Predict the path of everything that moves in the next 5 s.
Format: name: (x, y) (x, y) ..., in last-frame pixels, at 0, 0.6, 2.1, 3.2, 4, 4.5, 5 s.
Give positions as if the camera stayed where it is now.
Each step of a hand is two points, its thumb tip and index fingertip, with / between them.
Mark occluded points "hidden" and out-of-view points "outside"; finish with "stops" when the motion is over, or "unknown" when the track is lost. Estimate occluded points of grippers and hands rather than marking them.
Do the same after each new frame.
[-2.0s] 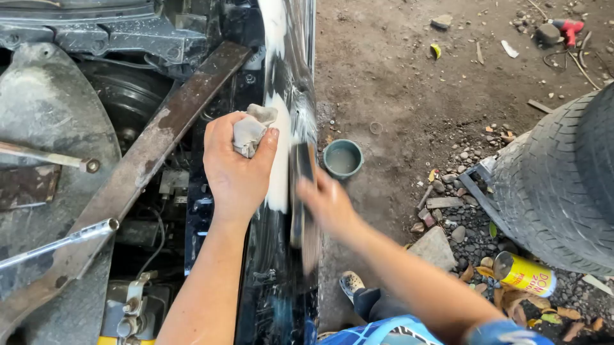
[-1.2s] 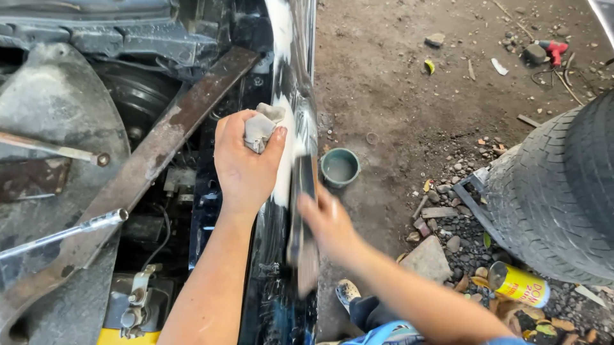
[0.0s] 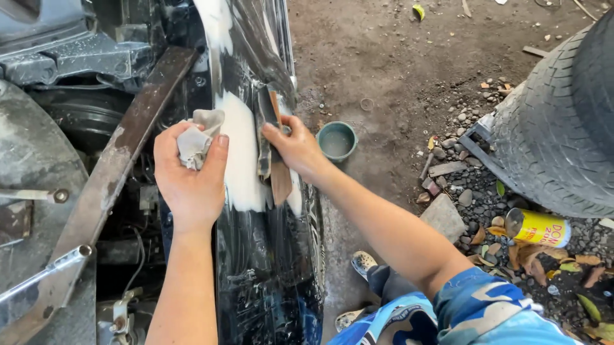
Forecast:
crumpled gray rag: (199, 138) (201, 129) (176, 70) (166, 63) (160, 74) (165, 90) (194, 89)
wooden sanding block with sandpaper: (273, 144) (273, 190) (267, 153) (263, 138) (255, 153) (254, 186) (270, 212)
left hand: (223, 139)/(196, 129) (221, 131)/(196, 119) (201, 72)/(170, 58) (195, 64)/(159, 45) (188, 77)/(153, 60) (194, 93)/(161, 78) (220, 94)/(191, 76)
right hand: (266, 126)/(275, 120) (265, 171)/(264, 146) (258, 133)/(258, 114) (252, 118)/(249, 90) (240, 130)/(234, 112) (244, 168)/(243, 140) (261, 191)/(262, 151)

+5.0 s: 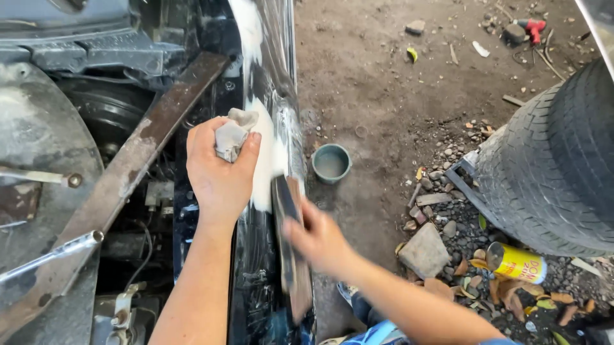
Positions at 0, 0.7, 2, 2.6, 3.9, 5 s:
crumpled gray rag: (233, 134) (317, 60) (233, 168) (233, 171) (193, 169) (185, 167)
wooden sanding block with sandpaper: (292, 244) (352, 117) (348, 170) (319, 173) (259, 145) (259, 184)
left hand: (254, 138)/(232, 124) (338, 75)/(324, 46) (280, 175)/(275, 178) (271, 200)/(270, 200) (204, 176)/(187, 161) (196, 168)/(180, 157)
right hand: (285, 224)/(285, 188) (355, 89)/(351, 83) (350, 156)/(333, 146) (323, 160)/(311, 141) (248, 121)/(260, 98) (249, 163)/(262, 135)

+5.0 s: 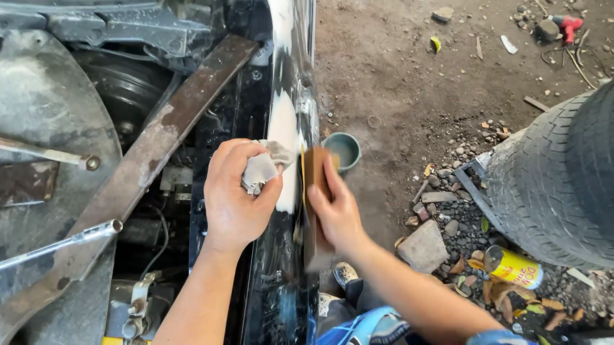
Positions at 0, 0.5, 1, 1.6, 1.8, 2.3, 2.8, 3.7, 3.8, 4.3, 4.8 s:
crumpled gray rag: (264, 167) (269, 165) (269, 163) (266, 163) (277, 170) (266, 167) (280, 175) (423, 4) (446, 36) (407, 3) outside
wooden sanding block with sandpaper: (318, 207) (318, 216) (330, 148) (313, 242) (312, 149) (318, 172) (340, 134) (502, 82) (503, 50) (405, 8) outside
left hand: (275, 171)/(263, 153) (282, 167)/(270, 151) (282, 166)/(271, 154) (282, 164)/(267, 154) (291, 171)/(275, 158) (277, 167)/(257, 151) (288, 176)/(279, 162) (454, 13)/(416, 3) (467, 12)/(443, 27) (411, 1)/outside outside
right hand: (311, 181)/(327, 152) (312, 200)/(327, 167) (338, 130)/(327, 116) (308, 229)/(322, 180) (307, 143)/(314, 116) (313, 158)/(323, 118) (351, 116)/(335, 121) (508, 69)/(502, 51) (502, 42)/(506, 17) outside outside

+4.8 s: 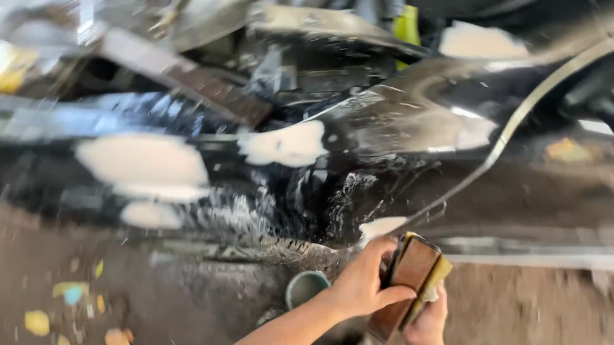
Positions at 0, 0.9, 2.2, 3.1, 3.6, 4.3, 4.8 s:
crumpled gray rag: (431, 294) (236, 201) (207, 126) hidden hidden hidden hidden
wooden sanding block with sandpaper: (410, 285) (209, 241) (174, 167) (179, 180) (111, 165) (150, 173) (138, 172)
left hand: (410, 296)/(393, 244) (186, 232)/(163, 242) (161, 153)/(101, 160) (168, 169)/(113, 172) (97, 150)/(44, 158) (129, 159)/(67, 162) (114, 154)/(54, 169)
right hand: (441, 276)/(412, 255) (236, 209)/(224, 188) (211, 113)/(199, 121) (235, 118)/(221, 114) (241, 121)/(229, 121) (242, 119)/(229, 116) (240, 115)/(228, 113)

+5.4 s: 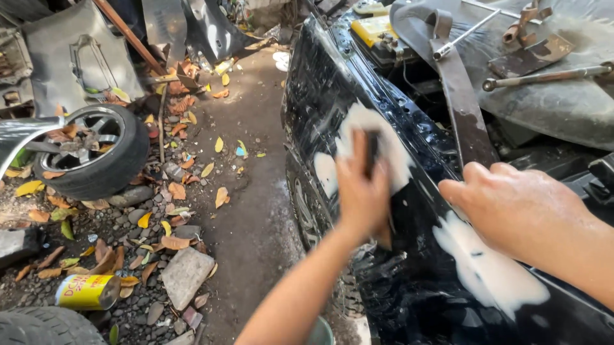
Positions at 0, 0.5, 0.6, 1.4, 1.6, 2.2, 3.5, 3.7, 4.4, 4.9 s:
wooden sanding block with sandpaper: (373, 184) (350, 140) (370, 171) (372, 177) (371, 189) (367, 179) (388, 220) (340, 149) (384, 217) (341, 164)
left hand: (383, 162)/(357, 128) (360, 126)/(332, 103) (372, 145)/(342, 118) (375, 152)/(345, 120) (376, 166)/(346, 135) (367, 148)/(337, 126) (391, 203)/(355, 166) (355, 141)/(328, 115) (397, 208)/(364, 164) (348, 145)/(321, 118)
right hand: (479, 211)/(466, 198) (472, 206)/(466, 195) (474, 209)/(465, 194) (459, 216)/(464, 196) (472, 218)/(464, 198) (478, 213)/(466, 199) (465, 213)/(458, 200) (460, 214)/(456, 202) (470, 219)/(457, 204) (465, 217)/(442, 195)

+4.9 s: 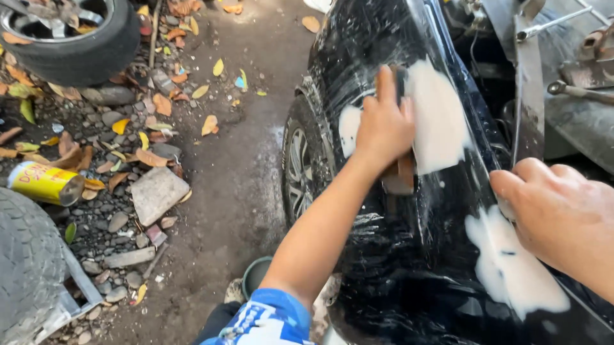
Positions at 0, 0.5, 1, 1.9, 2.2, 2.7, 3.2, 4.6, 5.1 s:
crumpled gray rag: (506, 210) (505, 214) hidden hidden (520, 215) hidden hidden hidden hidden
wooden sanding block with sandpaper: (397, 129) (408, 140) (448, 195) (432, 208) (445, 180) (452, 203) (424, 157) (391, 111) (403, 151)
left hand: (414, 111)/(391, 74) (427, 108)/(399, 68) (463, 186)/(441, 129) (439, 198)/(421, 149) (465, 163)/(445, 132) (460, 195)/(443, 152) (440, 135)/(415, 88) (403, 77)/(371, 46) (413, 117)/(380, 79)
right hand: (516, 212)/(498, 186) (514, 211)/(507, 195) (524, 213)/(519, 200) (519, 219)/(516, 204) (503, 217)/(510, 196) (508, 210)/(509, 194) (520, 221)/(524, 200) (517, 225)/(518, 203) (510, 219)/(511, 203)

